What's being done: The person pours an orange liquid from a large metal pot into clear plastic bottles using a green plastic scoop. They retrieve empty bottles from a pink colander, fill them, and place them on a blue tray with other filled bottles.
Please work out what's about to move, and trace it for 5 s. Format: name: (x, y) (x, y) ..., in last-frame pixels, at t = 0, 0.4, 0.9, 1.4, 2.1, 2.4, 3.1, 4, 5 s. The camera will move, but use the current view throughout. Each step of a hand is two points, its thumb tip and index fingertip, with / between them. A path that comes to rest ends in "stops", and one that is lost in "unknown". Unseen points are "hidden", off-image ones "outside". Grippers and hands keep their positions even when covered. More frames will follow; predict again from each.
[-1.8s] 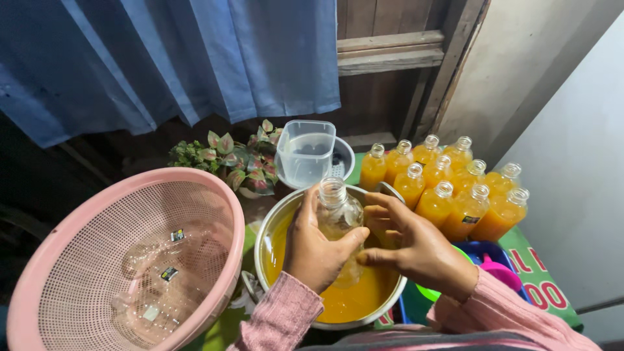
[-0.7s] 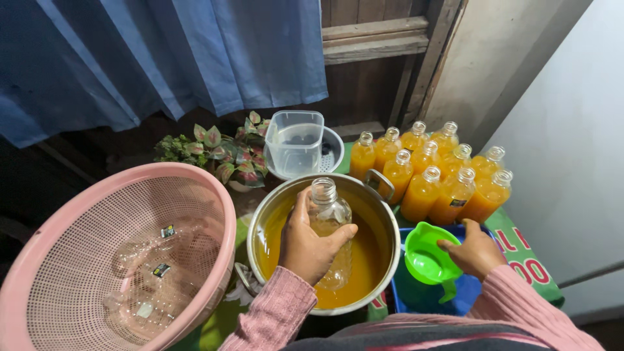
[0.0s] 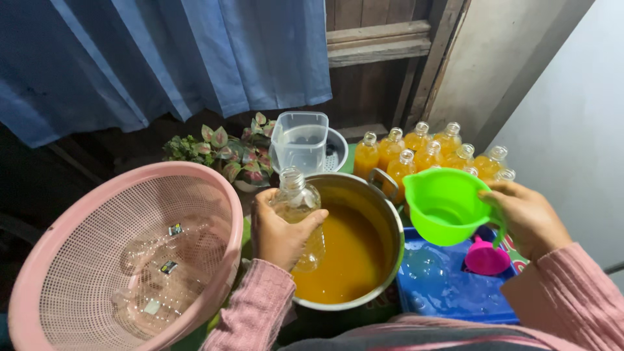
clear plastic bottle: (299, 219) (281, 205) (278, 192) (274, 194) (278, 193) (281, 193) (294, 199) (299, 205) (290, 203)
green plastic scoop: (446, 206) (346, 225) (349, 236) (349, 233) (337, 246) (346, 226) (391, 167) (380, 166) (361, 150)
left hand: (324, 212)/(284, 189) (302, 194)/(268, 172) (299, 194)/(269, 172) (293, 201)/(257, 175) (286, 214)/(261, 173) (287, 217)/(262, 175) (294, 226)/(278, 182) (299, 232)/(283, 190) (294, 226)/(275, 190)
right hand: (486, 201)/(481, 196) (366, 221)/(367, 201) (360, 250)/(353, 227) (360, 251)/(348, 226) (352, 253)/(358, 228) (372, 235)/(369, 209) (437, 157)/(429, 134) (428, 150)/(412, 128) (404, 126)/(381, 112)

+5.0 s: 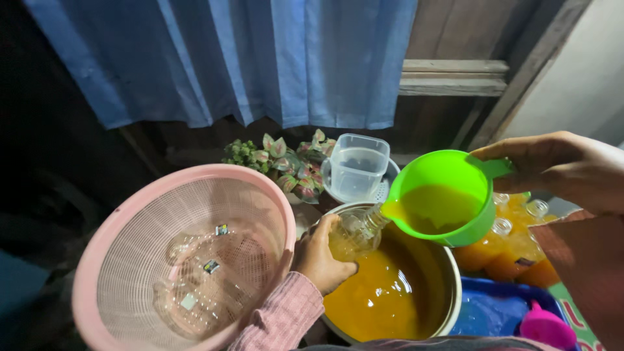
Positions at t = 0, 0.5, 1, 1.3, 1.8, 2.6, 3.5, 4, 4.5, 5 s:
clear plastic bottle: (353, 237) (364, 238) (366, 238) (367, 240) (368, 242) (371, 245) stops
green plastic scoop: (443, 199) (440, 183) (437, 181) (440, 183) (444, 187) (448, 191) (452, 193) stops
left hand: (353, 263)/(339, 220) (371, 262)/(346, 223) (373, 262)/(348, 223) (374, 264)/(350, 225) (375, 267)/(351, 227) (378, 273)/(353, 231) (379, 275)/(355, 232) stops
right hand: (499, 185)/(470, 162) (489, 162)/(455, 146) (484, 159)/(452, 147) (485, 162)/(453, 147) (489, 168)/(457, 150) (487, 172)/(462, 154) (489, 177)/(465, 156) stops

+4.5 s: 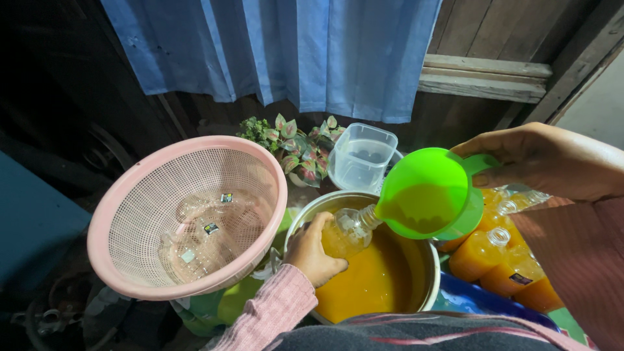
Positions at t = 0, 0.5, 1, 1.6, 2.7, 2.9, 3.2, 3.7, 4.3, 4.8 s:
clear plastic bottle: (344, 234) (346, 236) (340, 235) (378, 247) (367, 266) (369, 274) (388, 264) (404, 235) (390, 249) (388, 253)
green plastic scoop: (429, 195) (430, 197) (425, 186) (361, 188) (352, 182) (345, 181) (331, 178) (325, 175) (320, 199) (324, 202)
left hand: (344, 263)/(332, 218) (345, 265)/(333, 220) (347, 261)/(336, 214) (392, 274)/(390, 224) (343, 188)/(351, 186) (329, 188)/(333, 181) (306, 180)/(308, 167) (294, 172)/(300, 155) (301, 171)/(302, 164) (312, 169)/(310, 166)
right hand: (471, 182)/(452, 159) (470, 184)/(452, 160) (485, 180)/(466, 152) (411, 246)/(391, 201) (374, 292)/(365, 214) (375, 305)/(357, 223) (393, 290)/(379, 218) (397, 236)/(399, 199) (376, 252)/(383, 215) (374, 262)/(385, 217)

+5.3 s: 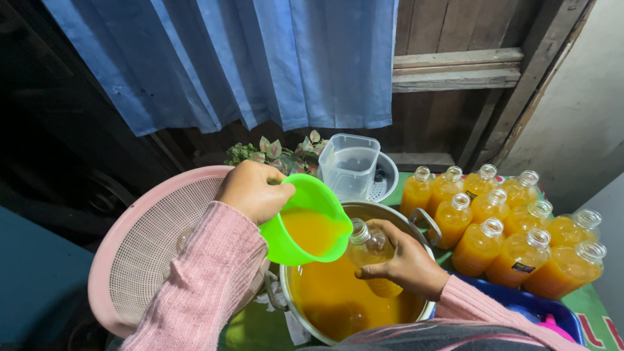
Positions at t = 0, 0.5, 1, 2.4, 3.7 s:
clear plastic bottle: (373, 258) (373, 262) (373, 262) (384, 246) (378, 252)
green plastic scoop: (303, 221) (306, 223) (307, 221) (301, 212) (299, 209)
left hand: (288, 190)/(287, 188) (292, 191)/(288, 186) (294, 190)/(289, 184) (285, 207)/(278, 179) (274, 190)/(274, 174)
right hand: (360, 275)/(365, 222) (359, 280)/(365, 224) (360, 281)/(366, 226) (377, 258)/(377, 216) (370, 271)/(372, 216)

